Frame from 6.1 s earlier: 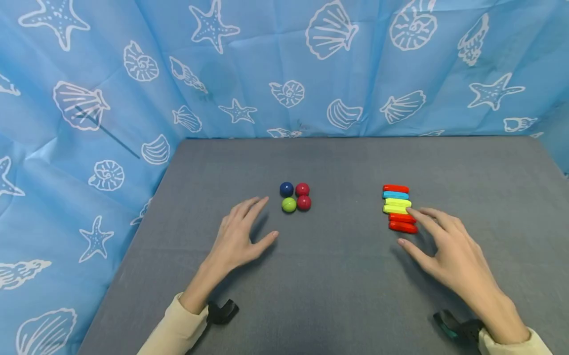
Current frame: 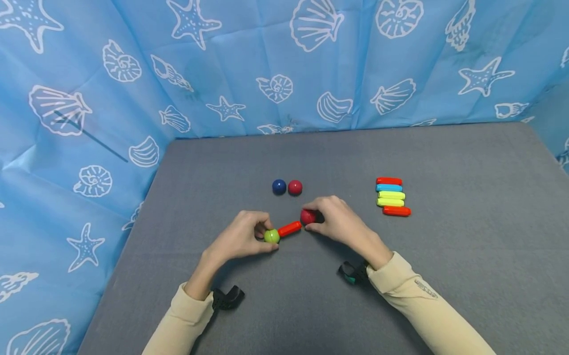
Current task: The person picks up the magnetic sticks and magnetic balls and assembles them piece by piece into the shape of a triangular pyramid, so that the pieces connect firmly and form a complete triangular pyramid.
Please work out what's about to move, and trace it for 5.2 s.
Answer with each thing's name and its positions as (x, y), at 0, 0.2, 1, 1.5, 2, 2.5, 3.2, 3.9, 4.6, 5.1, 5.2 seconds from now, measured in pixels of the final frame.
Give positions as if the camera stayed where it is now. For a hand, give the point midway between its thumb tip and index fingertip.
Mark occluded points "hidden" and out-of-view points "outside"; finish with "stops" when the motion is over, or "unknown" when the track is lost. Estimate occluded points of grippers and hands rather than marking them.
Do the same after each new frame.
green magnetic ball: (272, 237) (272, 236) (273, 239) (281, 247) (286, 251) (284, 256) (317, 264) (326, 258) (329, 267) stops
red magnetic ball: (308, 216) (307, 219) (307, 221) (298, 214) (303, 214) (298, 218) (289, 233) (288, 238) (294, 240) stops
red magnetic stick: (290, 229) (290, 228) (291, 230) (290, 229) (295, 229) (292, 237) (303, 248) (306, 247) (311, 254) stops
red magnetic stick: (397, 211) (397, 211) (397, 211) (397, 211) (397, 211) (397, 211) (392, 213) (383, 217) (335, 220) (317, 227) (316, 227)
left hand: (281, 243) (280, 242) (282, 245) (286, 251) (313, 218) (309, 219) (300, 235) (298, 241) (304, 244) stops
right hand: (310, 218) (309, 221) (309, 223) (326, 214) (368, 202) (396, 211) (392, 219) (384, 222) (337, 225) (320, 233) (318, 233)

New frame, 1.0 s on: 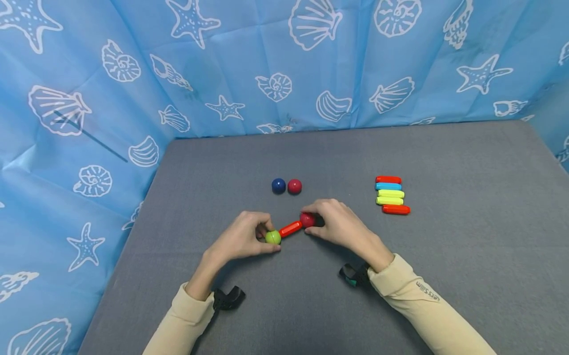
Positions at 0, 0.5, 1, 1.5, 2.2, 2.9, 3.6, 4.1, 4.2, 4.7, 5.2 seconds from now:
green magnetic ball: (273, 238) (281, 246) (286, 249) (284, 254) (317, 262) (326, 256) (329, 265) (331, 263) stops
red magnetic ball: (307, 220) (298, 212) (303, 213) (297, 216) (288, 231) (288, 236) (293, 239) stops
red magnetic stick: (291, 229) (290, 228) (295, 228) (291, 236) (303, 247) (305, 246) (311, 252) stops
red magnetic stick: (397, 209) (397, 209) (397, 209) (397, 209) (391, 211) (383, 215) (334, 218) (317, 224) (315, 225) (310, 229) (311, 230)
left hand: (281, 244) (286, 249) (313, 217) (308, 217) (299, 234) (298, 240) (304, 242) stops
right hand: (309, 222) (326, 212) (367, 200) (395, 209) (391, 217) (383, 220) (336, 224) (319, 231) (317, 232) (314, 235) (314, 236)

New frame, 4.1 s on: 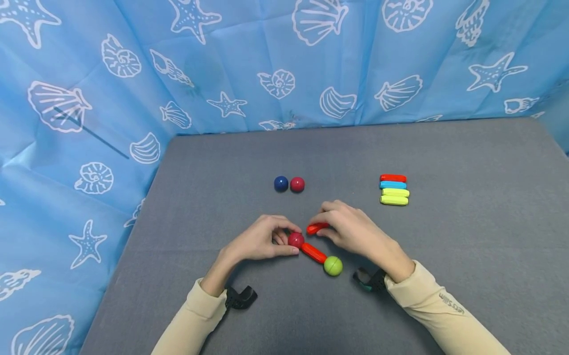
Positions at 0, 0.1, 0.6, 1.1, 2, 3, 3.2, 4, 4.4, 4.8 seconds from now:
green magnetic ball: (333, 265) (334, 265) (333, 265) (335, 263) (337, 249) stops
red magnetic stick: (318, 228) (317, 228) (312, 232) (312, 234) (305, 229) stops
yellow magnetic stick: (394, 200) (394, 200) (394, 200) (394, 200) hidden (391, 208) (390, 209) (335, 216) (327, 220) (325, 222)
right hand: (321, 232) (319, 233) (316, 236) (316, 237) (363, 209) (388, 210) (387, 209) (337, 217) (327, 222) (325, 224)

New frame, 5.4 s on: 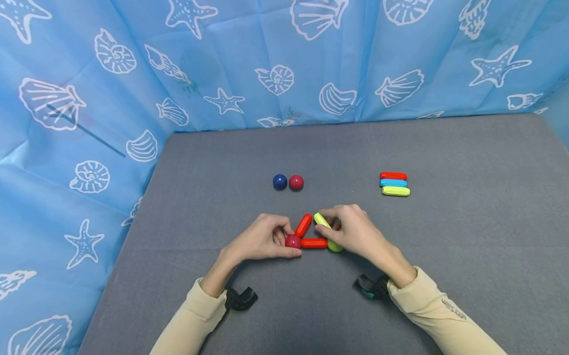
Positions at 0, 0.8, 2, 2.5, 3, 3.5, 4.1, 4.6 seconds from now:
green magnetic ball: (335, 244) (335, 241) (323, 246) (325, 245) (325, 242) stops
red magnetic ball: (293, 243) (292, 244) (280, 247) (282, 244) (282, 241) stops
red magnetic ball: (296, 182) (296, 182) (296, 183) (304, 189) (306, 191) (302, 198) (302, 203) (303, 204)
red magnetic stick: (314, 244) (313, 243) (302, 247) (303, 246) (304, 242) stops
red magnetic stick: (303, 225) (302, 228) (291, 231) (293, 228) (294, 224) stops
yellow magnetic stick: (323, 223) (321, 225) (310, 229) (312, 227) (313, 224) stops
left hand: (301, 249) (300, 250) (288, 252) (290, 251) (291, 247) stops
right hand: (321, 223) (320, 191) (301, 185) (307, 191) (309, 195) (306, 201) (306, 206) (308, 207)

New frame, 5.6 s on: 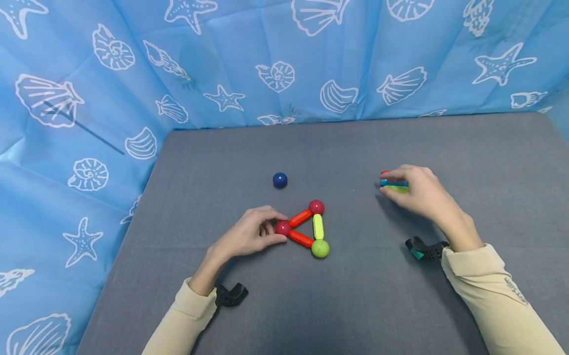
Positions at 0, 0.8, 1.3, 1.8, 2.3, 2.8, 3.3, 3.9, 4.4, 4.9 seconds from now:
green magnetic ball: (320, 248) (302, 246) (300, 245) (298, 245) (298, 244) (297, 245) (296, 243) (293, 241) (286, 231) (290, 215)
red magnetic ball: (283, 228) (290, 208) (299, 206) (303, 206) (305, 207) (306, 207) (306, 206) (309, 205) (323, 215) (329, 211)
red magnetic ball: (317, 207) (328, 215) (335, 224) (336, 229) (337, 235) (338, 237) (337, 235) (336, 239) (320, 257) (314, 250)
red magnetic stick: (300, 238) (294, 227) (298, 225) (300, 226) (301, 226) (301, 225) (301, 224) (302, 223) (305, 222) (309, 214)
red magnetic stick: (300, 218) (307, 212) (315, 215) (318, 217) (317, 218) (314, 214) (315, 215) (318, 216) (322, 233) (323, 229)
yellow magnetic stick: (318, 227) (314, 231) (316, 235) (318, 238) (318, 239) (318, 240) (316, 239) (314, 240) (302, 242) (300, 231)
yellow magnetic stick: (398, 188) (391, 198) (373, 197) (338, 212) (329, 220) (325, 222) (324, 224) (324, 227) (315, 238) (313, 231)
light blue magnetic stick: (394, 182) (394, 182) (394, 182) (394, 182) (394, 182) (394, 182) (394, 182) (390, 187) (383, 198) (372, 192)
left hand: (293, 231) (304, 221) (308, 223) (310, 224) (310, 225) (311, 224) (308, 225) (308, 229) (305, 226) (299, 219)
right hand: (385, 184) (390, 202) (374, 199) (343, 215) (333, 222) (326, 225) (337, 210) (390, 188) (379, 199) (373, 192)

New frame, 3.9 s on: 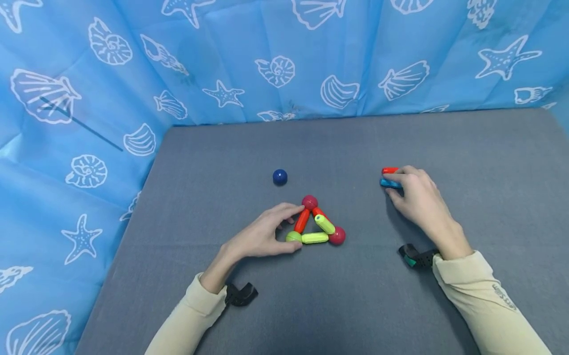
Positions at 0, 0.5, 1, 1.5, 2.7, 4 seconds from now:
green magnetic ball: (293, 239) (286, 228) (290, 212) (297, 212) (302, 206) (311, 198)
red magnetic ball: (309, 202) (324, 212) (330, 208) (333, 218) hidden (315, 237)
red magnetic ball: (337, 236) (320, 254) (314, 247) (311, 252) (298, 250) (276, 219)
red magnetic stick: (302, 220) (305, 220) (309, 211) (313, 215) stops
red magnetic stick: (318, 213) (323, 230) (324, 226) (323, 234) (316, 239) (296, 228)
yellow magnetic stick: (315, 238) (302, 239) (300, 228) (299, 231) (300, 219) hidden
yellow magnetic stick: (325, 224) (316, 235) (314, 229) (311, 233) (305, 230) (290, 210)
light blue magnetic stick: (391, 183) (384, 195) (373, 189) (332, 200) (321, 223) (305, 221)
left hand: (309, 226) (306, 223) (300, 216) (313, 222) (309, 237) (296, 215)
right hand: (391, 185) (380, 195) (374, 189) (338, 205) (324, 223) (366, 180)

